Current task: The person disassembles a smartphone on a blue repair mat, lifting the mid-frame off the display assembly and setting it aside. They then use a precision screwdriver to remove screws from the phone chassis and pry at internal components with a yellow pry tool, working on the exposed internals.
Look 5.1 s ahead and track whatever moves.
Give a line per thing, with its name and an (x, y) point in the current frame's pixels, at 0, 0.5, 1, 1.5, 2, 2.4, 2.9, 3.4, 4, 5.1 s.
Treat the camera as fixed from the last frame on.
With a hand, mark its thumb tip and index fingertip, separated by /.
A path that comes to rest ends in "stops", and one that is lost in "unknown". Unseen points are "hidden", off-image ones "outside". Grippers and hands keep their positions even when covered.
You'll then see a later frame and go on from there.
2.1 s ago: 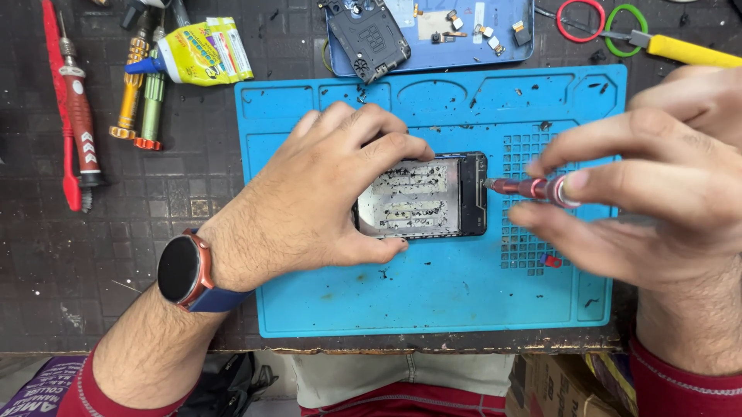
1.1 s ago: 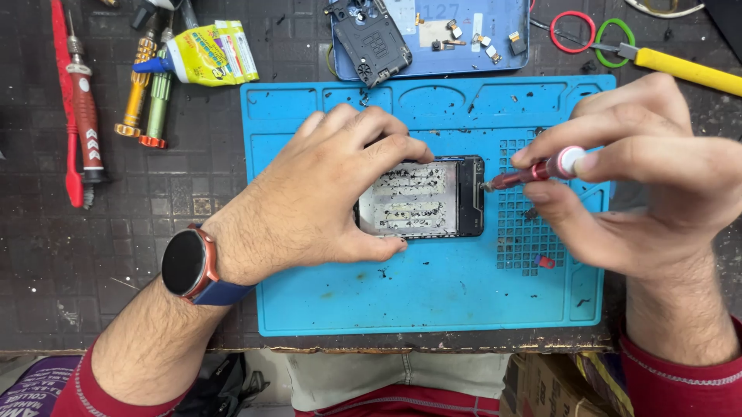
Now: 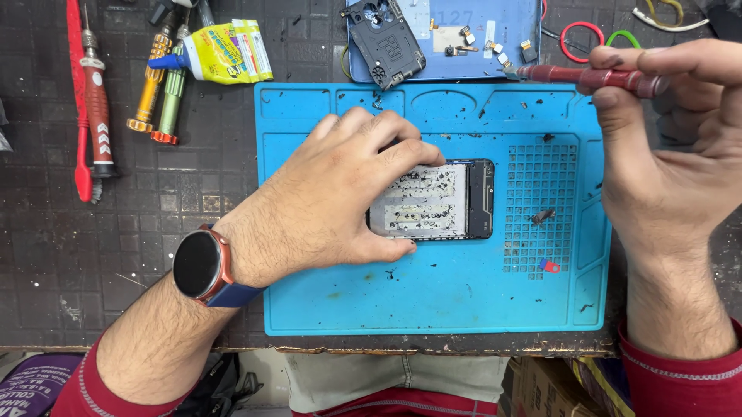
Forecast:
pink precision screwdriver: (589, 78) (621, 76) (561, 110) (563, 105) (559, 107) (556, 111) (555, 113) (570, 114) (545, 172) (547, 187)
opened smartphone chassis: (408, 200) (408, 200) (408, 200) (408, 200) (400, 205) (398, 212) (399, 210) (400, 211) (403, 209) (402, 220)
left hand: (404, 247)/(435, 162) (402, 246)/(433, 159) (402, 248)/(434, 160) (407, 252)/(446, 155) (422, 267)/(471, 186) (428, 269)/(468, 192) (426, 256)/(470, 191) (422, 260)/(475, 192) (429, 257)/(478, 196) (420, 266)/(473, 207)
right hand: (617, 115)/(642, 93) (656, 96)/(682, 51) (604, 64)/(617, 59) (607, 58)/(616, 57) (605, 62)/(614, 59) (596, 74)/(612, 66) (593, 69)/(612, 64) (598, 89)/(638, 69) (548, 187)/(591, 152) (529, 200)/(595, 193)

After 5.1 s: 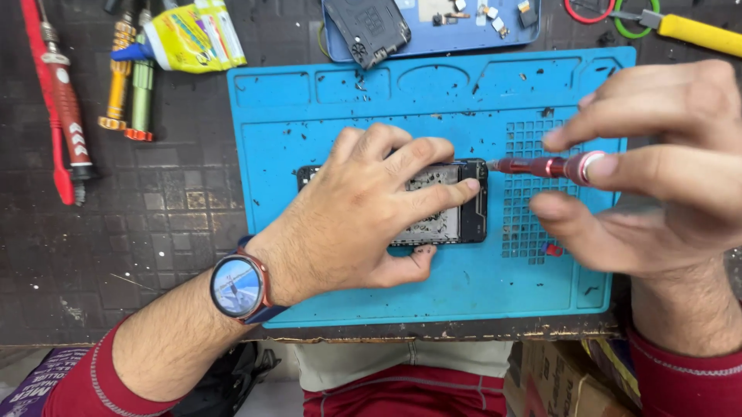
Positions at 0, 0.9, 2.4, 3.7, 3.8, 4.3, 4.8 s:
pink precision screwdriver: (547, 168) (544, 166) (545, 160) (527, 155) (524, 152) (513, 159) (513, 168)
right hand: (529, 182)/(599, 173) (529, 168)/(586, 160) (540, 163)/(597, 158) (507, 163)/(584, 140) (525, 158)/(582, 136) (513, 170)/(568, 150) (507, 171)/(560, 162)

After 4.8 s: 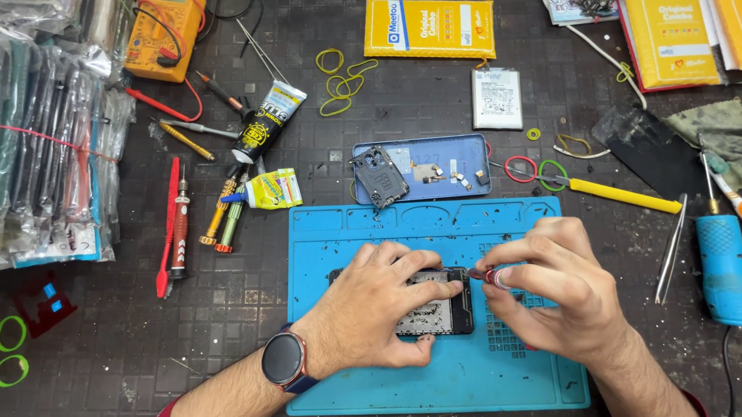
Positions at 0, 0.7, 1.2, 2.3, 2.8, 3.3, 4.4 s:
pink precision screwdriver: (487, 276) (510, 237) (492, 215) (496, 251) (502, 250) (493, 254) (472, 283)
left hand: (423, 343)/(455, 290) (424, 344)/(454, 289) (427, 343)/(458, 287) (424, 281)/(414, 270) (418, 273)/(416, 262) stops
right hand: (485, 278)/(516, 271) (511, 239)/(541, 220) (504, 224)/(523, 213) (514, 248)/(545, 218) (522, 248)/(558, 225) (510, 253)/(546, 225) (480, 289)/(505, 270)

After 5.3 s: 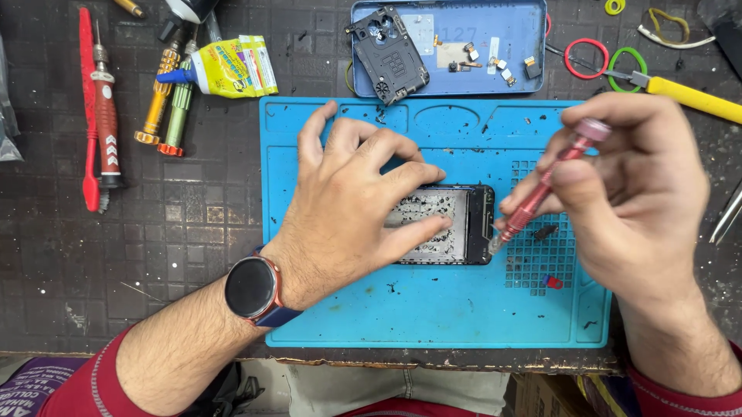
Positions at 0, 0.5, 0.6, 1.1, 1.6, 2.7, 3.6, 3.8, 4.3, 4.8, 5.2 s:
pink precision screwdriver: (543, 190) (514, 188) (511, 190) (511, 193) (519, 226) (506, 288) (513, 279) (507, 281) (506, 285) (503, 288) (505, 280)
left hand: (440, 228)/(429, 180) (434, 205)/(428, 182) (434, 205)/(430, 182) (435, 203)/(429, 180) (434, 205)/(428, 179) (434, 203)/(433, 178) (430, 203)/(430, 180) stops
right hand: (564, 161)/(582, 119) (526, 162)/(532, 126) (520, 164)/(530, 131) (517, 171)/(531, 134) (510, 227)/(548, 177) (509, 295)/(517, 301) (492, 288)/(531, 281) (498, 278)/(528, 288) (489, 303)/(533, 308) (493, 303)/(529, 304) (499, 304)/(548, 306)

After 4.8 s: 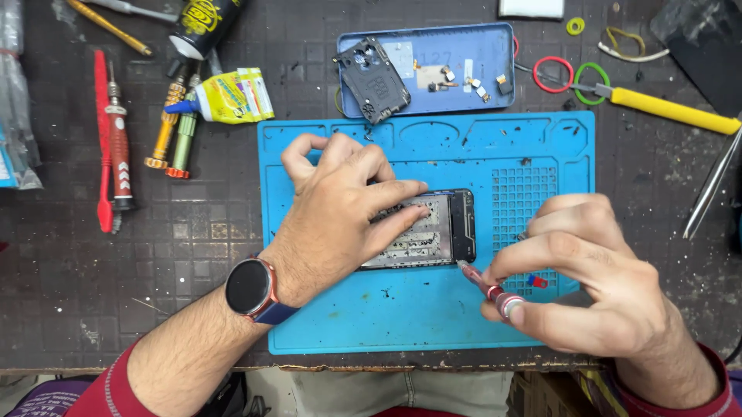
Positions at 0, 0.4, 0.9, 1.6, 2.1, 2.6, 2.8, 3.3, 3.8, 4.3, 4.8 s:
pink precision screwdriver: (489, 288) (492, 282) (488, 288) (493, 286) (499, 275) (566, 223) (602, 193) (633, 152) (595, 150) (500, 160) (470, 159)
left hand: (420, 218)/(418, 195) (420, 217)/(418, 195) (418, 218)/(418, 195) (420, 216)/(418, 194) (420, 218)/(418, 192) (405, 180)/(384, 115) (364, 138)/(313, 39) (355, 133)/(364, 107) (347, 120)/(358, 106) (287, 72)/(301, 85) (343, 139)/(328, 128)
right hand: (481, 304)/(513, 302) (487, 304)/(531, 303) (491, 304)/(520, 312) (488, 308)/(522, 307) (483, 292)/(527, 289) (573, 237)/(654, 207) (600, 213)/(671, 184) (636, 182)/(685, 152) (626, 173)/(650, 149) (535, 169)/(584, 150) (501, 185)/(540, 166)

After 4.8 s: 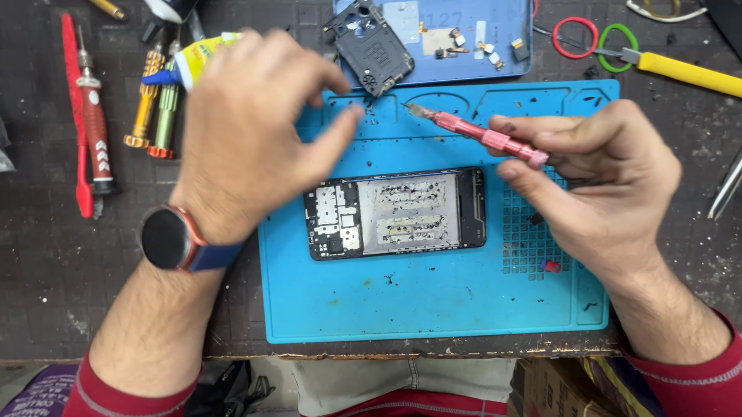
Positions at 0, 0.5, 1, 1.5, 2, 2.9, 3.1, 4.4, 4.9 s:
pink precision screwdriver: (480, 134) (468, 139) (454, 142) (504, 122) (507, 134) (503, 138) (505, 138) (593, 201) (555, 217)
left hand: (341, 113)/(325, 101) (371, 141)/(363, 117) (371, 145)/(369, 121) (364, 164)/(369, 120) (400, 162)/(392, 154) (401, 168)/(394, 157) (401, 168)/(392, 157) (436, 246)/(423, 173) (426, 269)/(423, 171)
right hand: (512, 163)/(557, 141) (500, 157)/(538, 141) (486, 165)/(526, 148) (543, 124)/(583, 102) (545, 128)/(591, 109) (539, 131)/(587, 108) (537, 130)/(589, 107) (616, 206)/(612, 179) (571, 219)/(626, 182)

